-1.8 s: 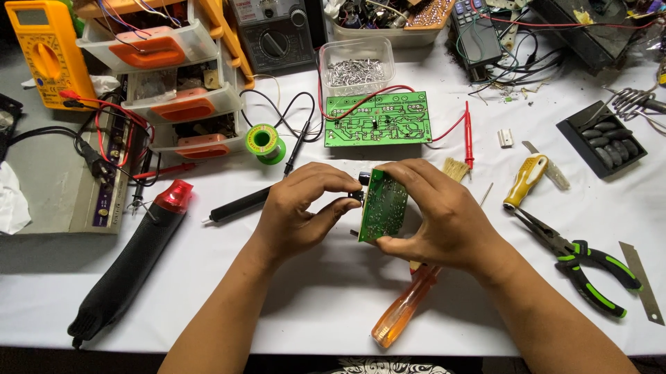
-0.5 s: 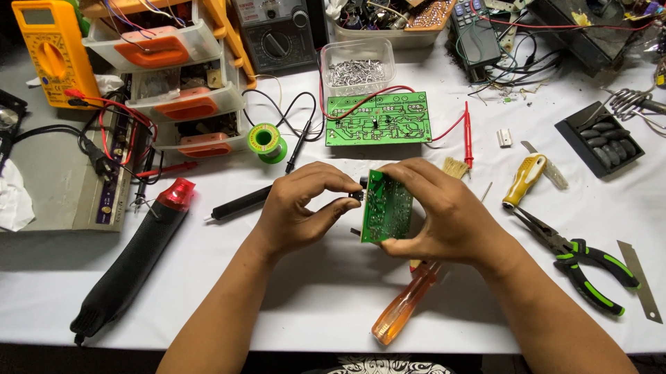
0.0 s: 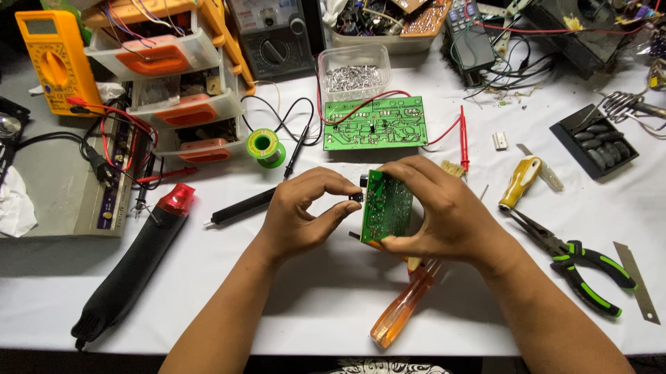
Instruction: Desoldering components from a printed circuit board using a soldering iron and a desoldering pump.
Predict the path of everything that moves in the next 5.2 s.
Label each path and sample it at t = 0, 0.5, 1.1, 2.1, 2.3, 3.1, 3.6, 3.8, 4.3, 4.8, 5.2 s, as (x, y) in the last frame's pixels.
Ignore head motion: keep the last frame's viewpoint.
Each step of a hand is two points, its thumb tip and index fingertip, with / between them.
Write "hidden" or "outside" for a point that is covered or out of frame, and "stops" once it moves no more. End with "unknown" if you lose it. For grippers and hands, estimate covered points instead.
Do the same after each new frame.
small square green circuit board: (386, 208) (385, 214) (432, 177) (377, 217) (371, 225) stops
small black transistor: (356, 197) (353, 200) (336, 187) (318, 176) (316, 178) (361, 158) (359, 159) (352, 160) (340, 153) stops
left hand: (359, 202)/(358, 192) (354, 201)/(355, 193) (339, 192)/(339, 180) (315, 165)/(321, 158) (311, 164)/(318, 155) (358, 157)/(359, 147) (353, 160)/(357, 152) (346, 160)/(351, 157) (337, 155)/(340, 147) (340, 162)/(339, 146) (337, 159)/(333, 147)
right hand: (383, 235)/(377, 166) (382, 245)/(376, 173) (415, 211)/(437, 129) (379, 248)/(362, 192) (375, 256)/(355, 198) (372, 165)/(367, 155) (364, 158)/(366, 160) (361, 158)/(365, 163) (423, 122)/(444, 136) (561, 264)/(578, 223) (571, 278)/(585, 246)

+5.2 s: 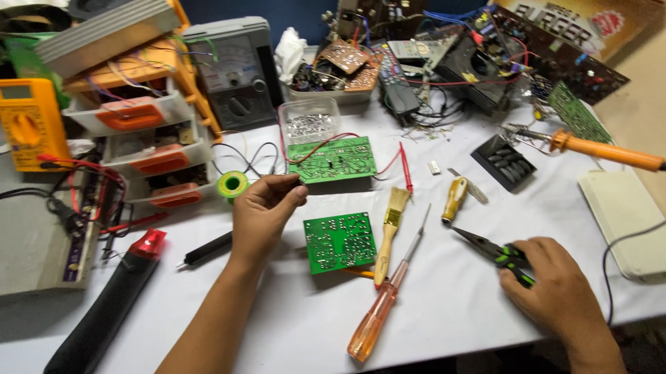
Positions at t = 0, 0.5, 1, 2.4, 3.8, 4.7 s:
small black transistor: (302, 184) (303, 184) (308, 185) (315, 193) (316, 198) (312, 193)
green and black needle-nose pliers: (503, 257) (403, 196) (364, 188) (370, 195) (365, 199) (389, 179)
left hand: (302, 190)/(298, 180) (308, 189)/(299, 180) (315, 191)/(306, 180) (321, 198)/(313, 189) (323, 207)/(321, 195) (313, 200)/(310, 187)
right hand: (508, 273)/(512, 244) (407, 212)/(397, 181) (382, 205)/(364, 174) (372, 208)/(366, 181) (364, 200)/(362, 179) (385, 179)/(386, 152)

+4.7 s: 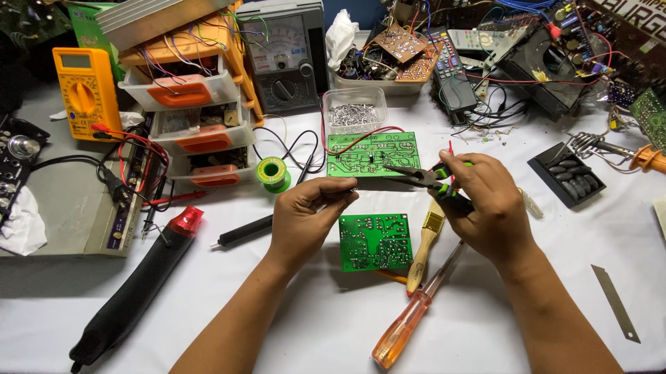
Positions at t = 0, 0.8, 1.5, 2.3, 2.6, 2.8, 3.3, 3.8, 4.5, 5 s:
small square green circuit board: (375, 242) (375, 242) (375, 242) (375, 242) (372, 242) (378, 223) (474, 1) (456, 34) (469, 41) (469, 41)
small black transistor: (353, 189) (354, 189) (317, 163) (330, 170) (329, 171) (312, 163) (324, 171) (321, 171) (307, 157) (317, 164)
green and black needle-nose pliers: (439, 183) (442, 185) (545, 286) stops
large rectangular light-green circuit board: (373, 155) (373, 155) (373, 155) (373, 155) (373, 155) (373, 155) (373, 155) (373, 155) (370, 154) (375, 179)
left hand: (354, 196)/(352, 182) (355, 197)/(354, 183) (317, 169)/(313, 161) (327, 178)/(330, 165) (327, 179)/(329, 164) (309, 170)/(310, 155) (320, 178)/(319, 167) (316, 174)/(321, 168) (300, 161)/(301, 152) (314, 168)/(314, 152)
right hand: (433, 182)/(439, 153) (438, 189)/(442, 162) (544, 292)/(558, 272) (390, 291)/(406, 254) (381, 271)/(361, 223) (376, 257)/(365, 207) (450, 7)/outside (445, 20)/(467, 14) (383, 186)/(384, 145) (397, 211)/(394, 165)

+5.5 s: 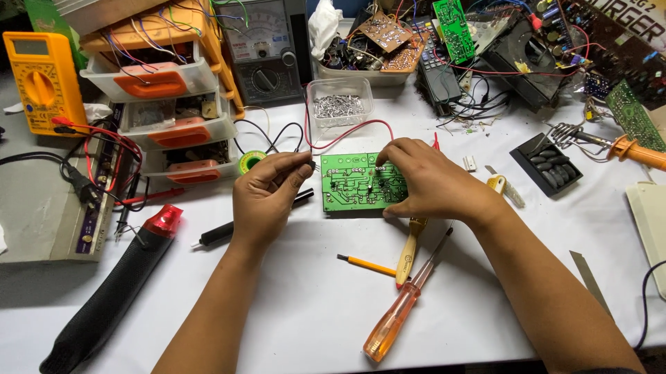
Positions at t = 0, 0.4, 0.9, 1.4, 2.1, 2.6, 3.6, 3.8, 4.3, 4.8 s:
small black transistor: (312, 164) (321, 169) (314, 168) (319, 170) (323, 171) (337, 182) (318, 170) (311, 163) (303, 162) (309, 164)
large rectangular light-green circuit board: (367, 182) (370, 180) (373, 179) (373, 179) (373, 179) (373, 179) (363, 174) (362, 169) (360, 167) (362, 177)
left hand: (309, 169)/(307, 154) (318, 177)/(319, 162) (316, 173)/(316, 164) (319, 175)/(316, 164) (319, 177)/(319, 161) (334, 183)/(333, 170) (319, 175)/(316, 164) (308, 168)/(307, 158) (299, 166)/(297, 155) (306, 168)/(305, 157)
right hand: (386, 217)/(380, 163) (397, 186)/(393, 163) (433, 156)/(438, 144) (437, 151)/(438, 145) (452, 155)/(450, 133) (440, 155)/(441, 143) (412, 193)/(401, 169) (414, 179)/(401, 163) (417, 168)/(402, 161) (423, 190)/(404, 177)

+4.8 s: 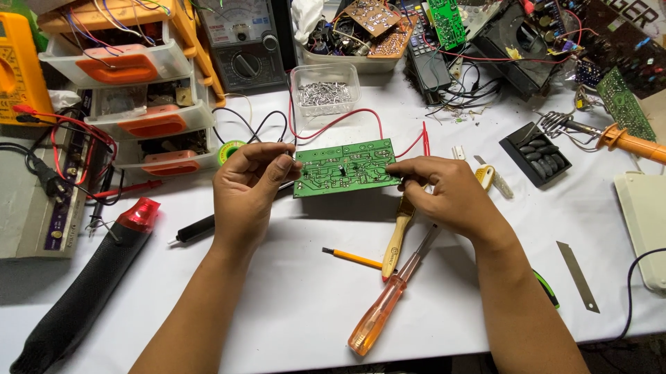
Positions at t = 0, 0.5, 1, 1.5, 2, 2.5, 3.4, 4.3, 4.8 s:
left hand: (286, 159)/(286, 147) (287, 159)/(288, 148) (292, 160)/(290, 149) (293, 160)/(292, 147) (290, 157)/(292, 145) (294, 160)/(297, 148) stops
right hand: (409, 181)/(389, 167) (418, 170)/(404, 158) (401, 186)/(393, 155) (400, 188)/(392, 159) (401, 187)/(391, 155) (401, 186)/(390, 153) (401, 185)/(392, 157) (400, 187)/(390, 159) (401, 163)/(401, 171)

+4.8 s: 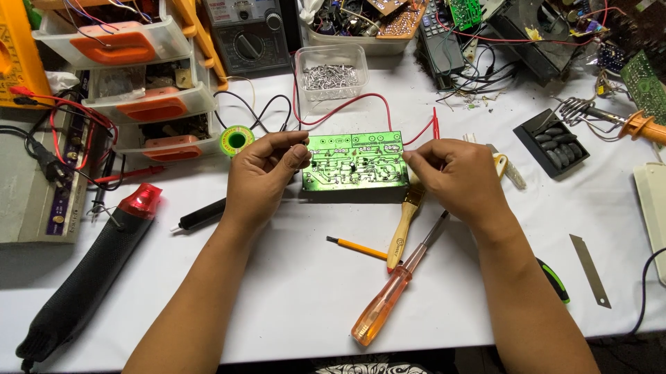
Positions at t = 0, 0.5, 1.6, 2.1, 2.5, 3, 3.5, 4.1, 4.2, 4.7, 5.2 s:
small black transistor: (305, 144) (299, 138) (307, 147) (306, 146) (311, 152) (308, 152) (305, 150) (300, 141) (288, 133) (284, 134) (293, 136)
large rectangular light-green circuit board: (354, 161) (354, 161) (354, 162) (354, 164) (353, 165) (352, 165) (353, 163) (355, 150) stops
left hand: (303, 150)/(304, 136) (296, 145)/(299, 129) (305, 151)/(309, 138) (302, 150)/(307, 138) (309, 156)/(312, 145) (306, 155)/(309, 145) (303, 154)/(308, 142) (295, 143)/(298, 133) (281, 133)/(288, 125) (274, 131)/(286, 125) (285, 136)/(290, 129)
right hand: (410, 151)/(411, 160) (430, 134)/(428, 116) (371, 182)/(384, 129) (370, 189)/(379, 124) (372, 189)/(375, 122) (372, 192)/(374, 124) (372, 188)/(373, 126) (373, 167)/(369, 142) (374, 163)/(372, 140) (382, 157)/(380, 140) (374, 166)/(373, 137)

